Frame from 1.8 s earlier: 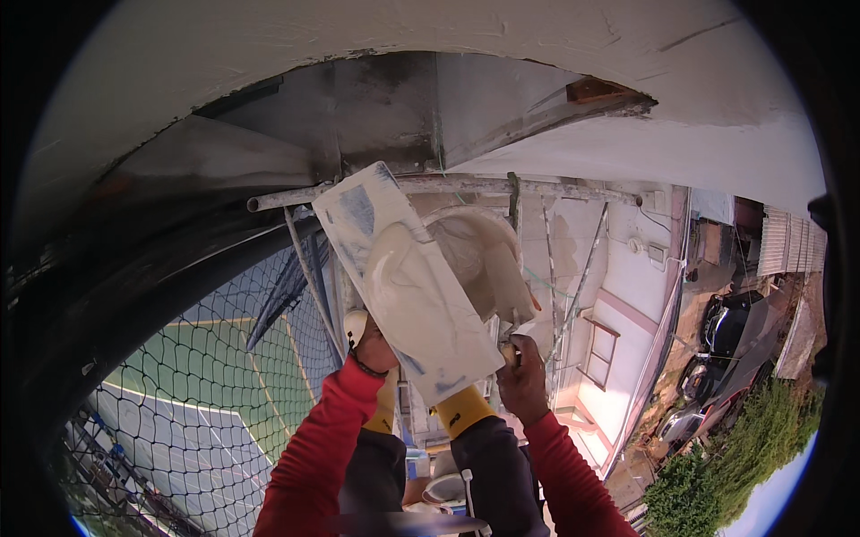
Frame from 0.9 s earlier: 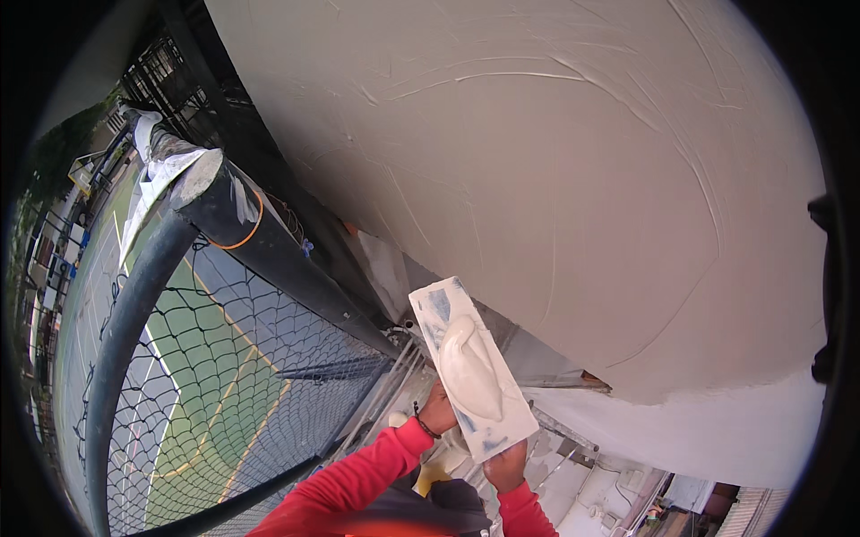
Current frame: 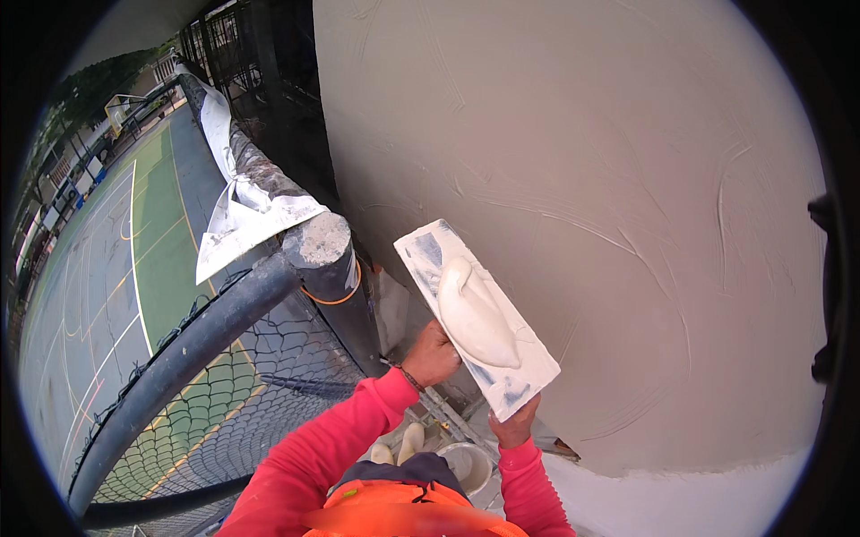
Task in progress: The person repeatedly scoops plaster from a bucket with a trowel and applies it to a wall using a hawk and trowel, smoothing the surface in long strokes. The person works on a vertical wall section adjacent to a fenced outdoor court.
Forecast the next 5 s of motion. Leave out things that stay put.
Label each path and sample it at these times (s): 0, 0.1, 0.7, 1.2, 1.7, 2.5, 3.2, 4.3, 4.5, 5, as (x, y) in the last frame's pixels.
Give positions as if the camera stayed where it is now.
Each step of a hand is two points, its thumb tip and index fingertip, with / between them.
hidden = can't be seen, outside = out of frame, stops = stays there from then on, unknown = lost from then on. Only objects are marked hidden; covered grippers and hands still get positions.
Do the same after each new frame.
large rectangular plastering trowel: (477, 320) (474, 309) (465, 270) (451, 247) (414, 238) (396, 218) (390, 146) (328, 53) (314, 65) (331, 76)
left hand: (473, 342)/(487, 324) (471, 335)/(483, 320) (297, 296)/(290, 266) (297, 298)/(287, 267) (407, 272)/(416, 261) (381, 246)/(390, 234) (372, 165)/(384, 152) (326, 65)/(336, 67) (313, 71)/(319, 71) (327, 76)/(333, 77)
right hand: (480, 390)/(514, 362) (481, 383)/(512, 355) (495, 339)/(494, 318) (473, 309)/(465, 291) (430, 283)/(434, 270) (427, 298)/(430, 280) (435, 374)/(436, 359) (362, 244)/(357, 212) (335, 297)/(341, 217) (322, 317)/(339, 238)

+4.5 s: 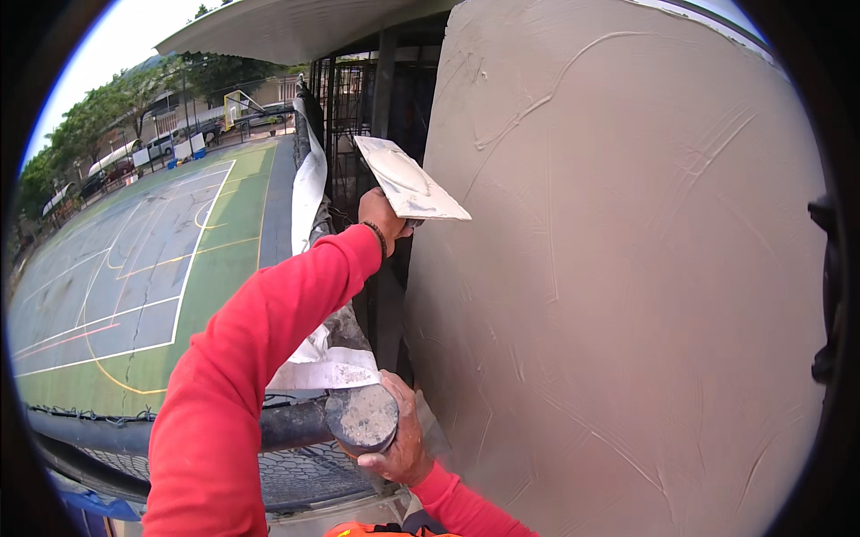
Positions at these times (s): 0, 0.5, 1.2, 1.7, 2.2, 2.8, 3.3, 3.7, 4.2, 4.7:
large rectangular plastering trowel: (408, 181) (422, 187) (448, 123) (531, 18) (421, 124) (416, 240) (464, 239) (445, 238) (464, 136) (474, 26)
left hand: (405, 188)/(412, 189) (418, 187)/(423, 188) (426, 129)/(423, 126) (468, 25)/(468, 16) (415, 140)/(408, 144) (419, 261)/(424, 267) (295, 414)/(251, 366) (289, 427)/(259, 383) (279, 433)/(261, 384) (285, 432)/(253, 378)
right hand: (363, 457)/(391, 379) (344, 456)/(382, 395) (349, 453)/(369, 406) (342, 445)/(363, 391) (402, 375)/(445, 328) (412, 301)/(415, 298) (446, 267)/(459, 260) (428, 257)/(438, 250) (448, 159)/(462, 150) (453, 43)/(472, 33)

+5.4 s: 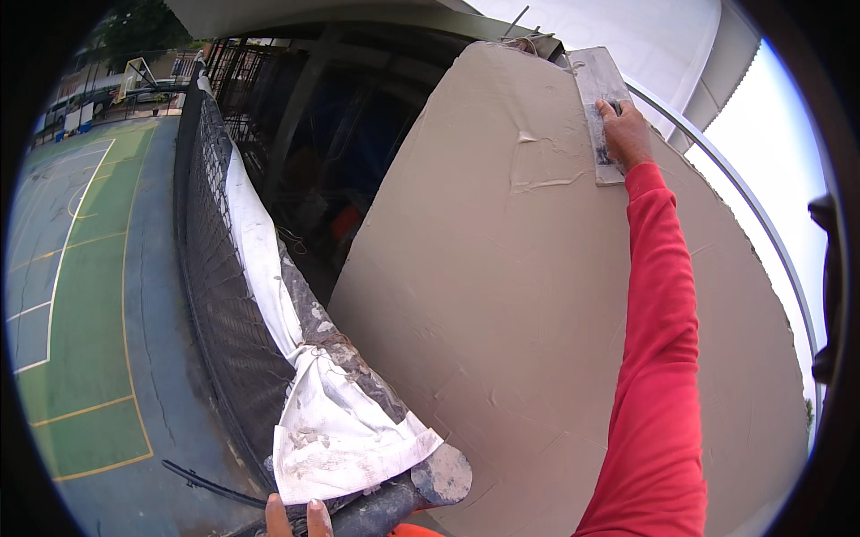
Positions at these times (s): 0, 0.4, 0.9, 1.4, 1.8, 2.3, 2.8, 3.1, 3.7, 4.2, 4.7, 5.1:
large rectangular plastering trowel: (603, 115) (633, 143) (394, 258) (419, 180) (472, 109) (555, 119) (655, 202) (712, 248) (582, 297) (391, 301) (370, 279) (392, 254)
right hand: (597, 100)/(609, 113) (612, 143)/(615, 157) (374, 279)/(386, 271) (396, 195)/(410, 189) (444, 111)/(464, 112) (523, 105)/(544, 117) (631, 193)/(641, 205) (681, 257)/(697, 259) (541, 320)/(555, 317) (394, 330)/(389, 314) (350, 291)/(356, 285) (371, 280)/(382, 273)

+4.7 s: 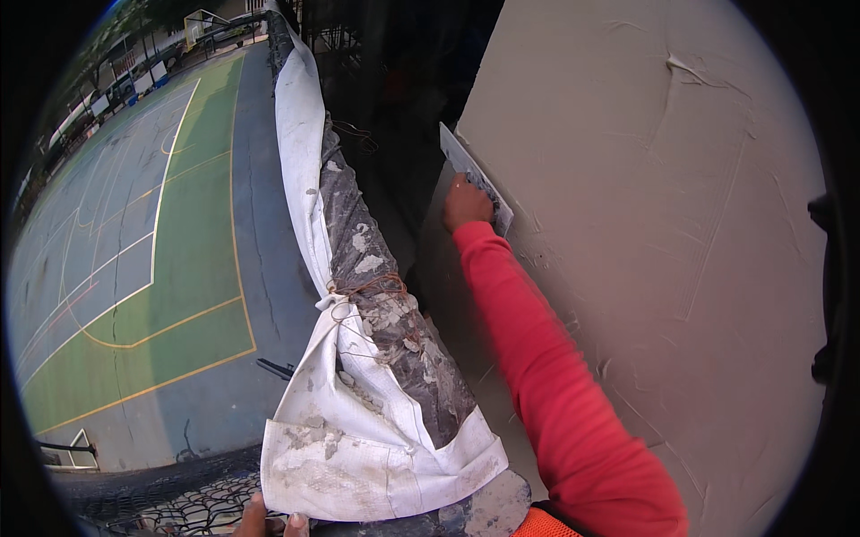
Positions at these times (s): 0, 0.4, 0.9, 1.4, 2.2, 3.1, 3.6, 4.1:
large rectangular plastering trowel: (477, 180) (502, 150) (487, 185) (520, 86) (728, 96) (587, 254) (671, 208) hidden
left hand: outside/(292, 516) outside/(302, 516) outside/(310, 520) outside/(304, 519) outside/(292, 510) stops
right hand: (452, 193)/(459, 186) (473, 183)/(489, 175) (470, 205)/(477, 196) (491, 104)/(510, 98) (690, 80)/(712, 98) (563, 287)/(581, 272) (632, 234)/(654, 236) unknown

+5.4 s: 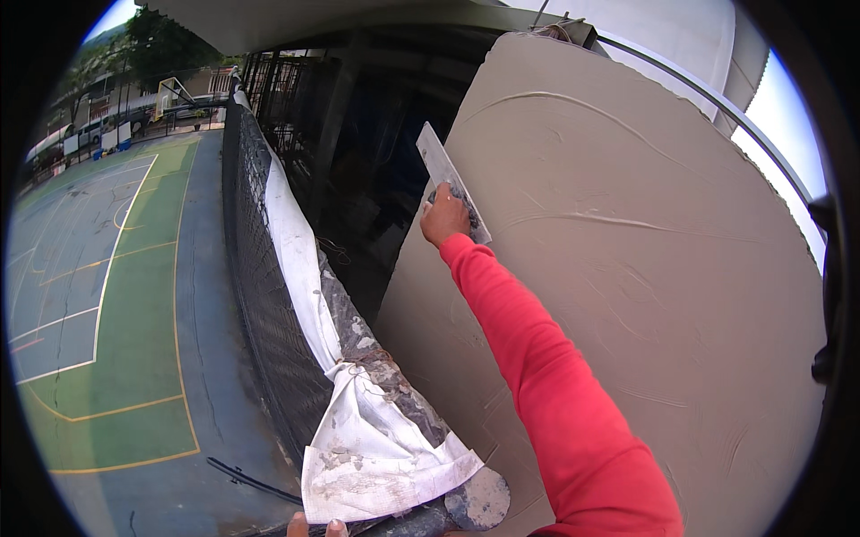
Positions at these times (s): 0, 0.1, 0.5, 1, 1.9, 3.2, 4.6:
large rectangular plastering trowel: (453, 183) (457, 168) (506, 127) (637, 208) (645, 405) (587, 304) (773, 370)
right hand: (426, 204)/(440, 196) (429, 185)/(443, 179) (477, 132)/(494, 131) (599, 200)/(609, 210) (615, 432)/(630, 429) (580, 332)/(590, 315) (767, 387)/(763, 392)

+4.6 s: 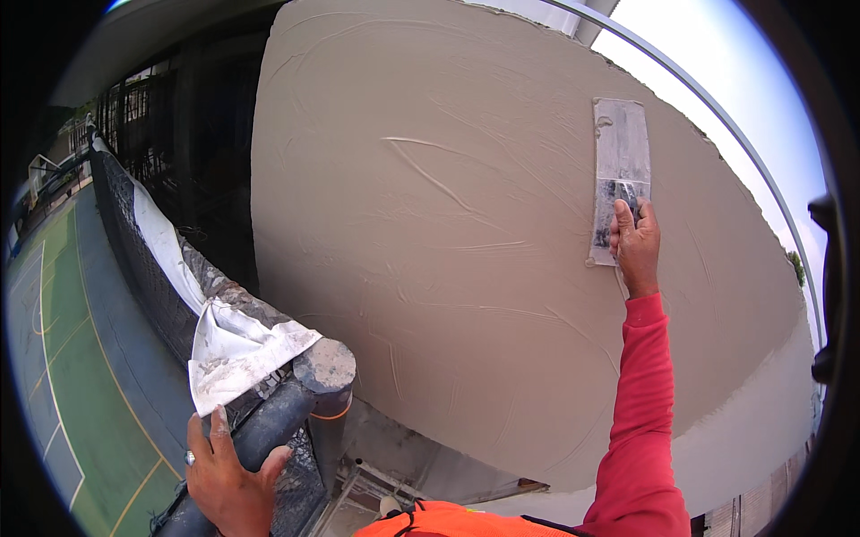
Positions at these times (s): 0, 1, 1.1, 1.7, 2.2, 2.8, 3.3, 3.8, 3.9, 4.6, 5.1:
large rectangular plastering trowel: (621, 183) (425, 513) (421, 518) outside (380, 523) (406, 521) outside outside outside (383, 508) (412, 531)
small wooden-handled scoop trowel: hidden hidden hidden (448, 526) (436, 536) outside outside outside outside (440, 527) (456, 525)
left hand: (287, 458)/(214, 411) (415, 524)/(408, 524) (414, 525)/(414, 530) outside (372, 521)/(377, 520) (406, 514)/(411, 517) (413, 534)/(421, 536) outside outside (372, 500)/(380, 503) outside/(411, 535)
right hand: (619, 200)/(620, 208) (426, 536)/(435, 529) outside/(431, 533) outside outside outside outside outside outside outside outside

